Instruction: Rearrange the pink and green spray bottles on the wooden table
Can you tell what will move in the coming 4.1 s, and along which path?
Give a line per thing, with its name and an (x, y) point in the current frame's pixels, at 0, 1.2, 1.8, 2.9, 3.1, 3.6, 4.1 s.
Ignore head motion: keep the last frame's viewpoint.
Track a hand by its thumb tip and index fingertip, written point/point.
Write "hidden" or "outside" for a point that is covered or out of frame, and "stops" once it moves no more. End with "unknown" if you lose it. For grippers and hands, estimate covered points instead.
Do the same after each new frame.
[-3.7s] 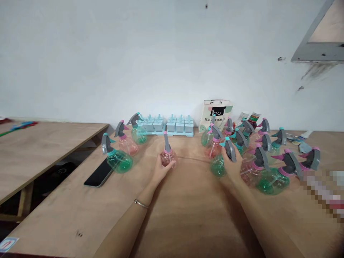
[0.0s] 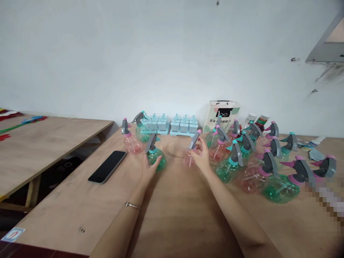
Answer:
pink spray bottle: (191, 153) (193, 140) (199, 132) stops
green spray bottle: (156, 156) (160, 157) (185, 170) (192, 187) (190, 183) (182, 176) (187, 162)
pink spray bottle: (132, 141) (132, 141) (131, 143) (160, 156) stops
left hand: (160, 156)/(152, 147) (164, 158)/(155, 145) (141, 147)/(127, 144) (168, 161)/(159, 151) stops
right hand: (189, 149)/(196, 137) (188, 143)/(198, 133) (184, 148)/(180, 148) (194, 153)/(183, 153) (196, 151)/(181, 151) (187, 154)/(184, 156) (189, 147)/(187, 143)

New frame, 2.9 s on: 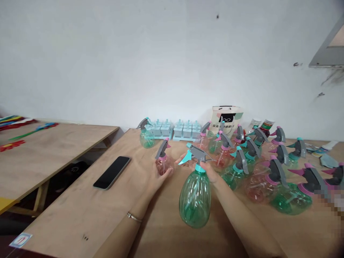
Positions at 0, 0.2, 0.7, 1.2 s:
green spray bottle: (195, 195) (193, 192) (185, 184) (190, 169)
right hand: (197, 160)/(186, 159) (198, 158)/(184, 158) (189, 161)/(186, 162) (191, 153)/(190, 149)

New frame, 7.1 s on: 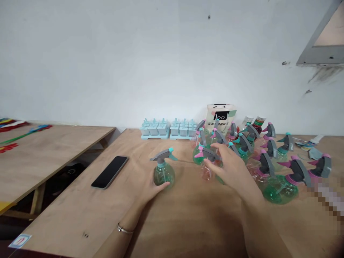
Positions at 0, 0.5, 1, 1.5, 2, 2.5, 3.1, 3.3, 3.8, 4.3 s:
light green spray bottle: hidden (169, 203) (184, 188) (190, 189) (193, 192) (194, 194) (195, 198) (191, 196) (183, 190) (181, 178)
right hand: (205, 159)/(207, 150) (183, 175)/(163, 166) (186, 153)/(179, 153) (190, 150)/(176, 152) (193, 151)/(190, 159) (193, 154)/(189, 159) (197, 152)/(193, 158) (194, 154)/(189, 157) (182, 159)/(179, 159) (175, 163)/(183, 156)

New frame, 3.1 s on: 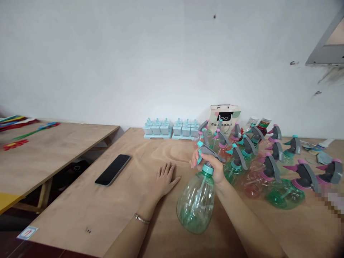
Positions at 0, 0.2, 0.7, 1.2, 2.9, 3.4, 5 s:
pink spray bottle: (214, 165) (214, 165) (214, 165) (214, 165) (206, 172) (201, 172) (201, 171)
light green spray bottle: (197, 200) (194, 197) (185, 191) (182, 178) (182, 174) (177, 179) (144, 140)
right hand: (200, 153)/(196, 159) (197, 155)/(192, 157) (184, 159)/(181, 160) (178, 163)/(186, 157) (199, 178)/(211, 166) (196, 179)/(206, 164) (196, 180)/(205, 165)

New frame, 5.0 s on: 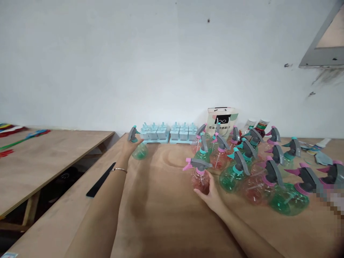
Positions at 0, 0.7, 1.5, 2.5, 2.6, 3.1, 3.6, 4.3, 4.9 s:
pink spray bottle: (200, 179) (200, 179) (196, 178) (193, 189) (191, 194) (185, 204) (186, 203) (187, 211) (186, 213)
left hand: (143, 139)/(137, 136) (143, 137)/(127, 135) (192, 212)/(190, 188) (190, 199)/(182, 182) (191, 196)/(186, 168) (187, 175)/(190, 180) (193, 179)/(195, 175) (196, 173)/(194, 180) (196, 183)/(201, 180)
right hand: (196, 188)/(205, 171) (195, 189)/(204, 171) (196, 190)/(201, 173) (189, 205)/(194, 178) (190, 214)/(190, 180) (200, 172)/(209, 160) (195, 166)/(207, 154) stops

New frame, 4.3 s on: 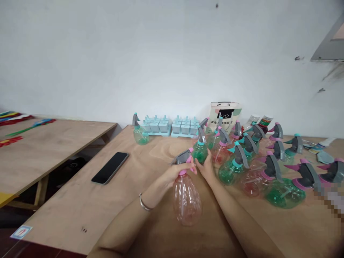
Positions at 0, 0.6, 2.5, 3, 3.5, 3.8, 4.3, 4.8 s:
green spray bottle: (200, 149) (200, 148) (198, 150) (198, 150) (198, 150) (197, 151) (191, 158) (179, 167)
pink spray bottle: (186, 196) (185, 197) hidden (129, 145) stops
left hand: (196, 163)/(194, 170) (196, 171)/(201, 169) unknown
right hand: (196, 159)/(207, 147) (196, 159)/(206, 146) (194, 159)/(205, 148) (194, 159)/(205, 149) (194, 159)/(204, 148) (194, 160)/(204, 149) (189, 169)/(201, 154) (194, 163)/(198, 150)

